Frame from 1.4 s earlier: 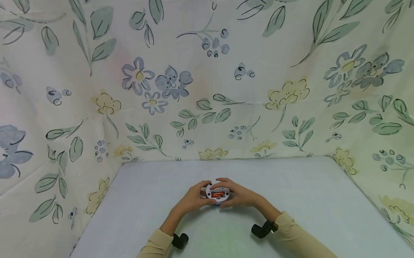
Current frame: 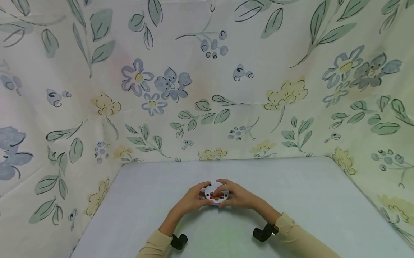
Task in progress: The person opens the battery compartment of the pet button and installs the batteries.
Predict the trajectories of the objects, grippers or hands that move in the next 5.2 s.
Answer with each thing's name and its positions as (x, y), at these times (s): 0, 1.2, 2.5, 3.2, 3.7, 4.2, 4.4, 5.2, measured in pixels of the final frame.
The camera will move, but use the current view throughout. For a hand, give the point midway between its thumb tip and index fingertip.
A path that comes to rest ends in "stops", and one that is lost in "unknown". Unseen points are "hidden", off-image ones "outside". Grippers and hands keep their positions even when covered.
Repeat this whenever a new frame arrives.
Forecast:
white battery cover: hidden (260, 200) (258, 195) (250, 190) (238, 190) (230, 190) (227, 191) (219, 195)
right hand: (216, 203) (257, 197) (258, 199) (249, 193) (237, 193) (229, 193) (226, 194) (217, 199)

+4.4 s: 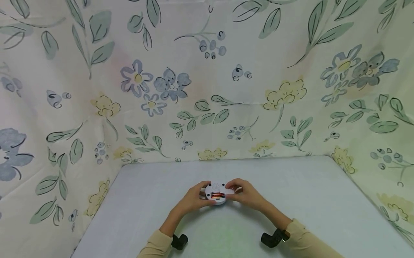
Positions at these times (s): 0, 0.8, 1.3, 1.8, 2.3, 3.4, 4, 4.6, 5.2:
white battery cover: (226, 191) (218, 195) (218, 196) (218, 196) (218, 195) (217, 195) (220, 193) (222, 190) hidden
right hand: (225, 194) (217, 199) (216, 199) (216, 199) (216, 193) (217, 192) (219, 191) (219, 188) (220, 186)

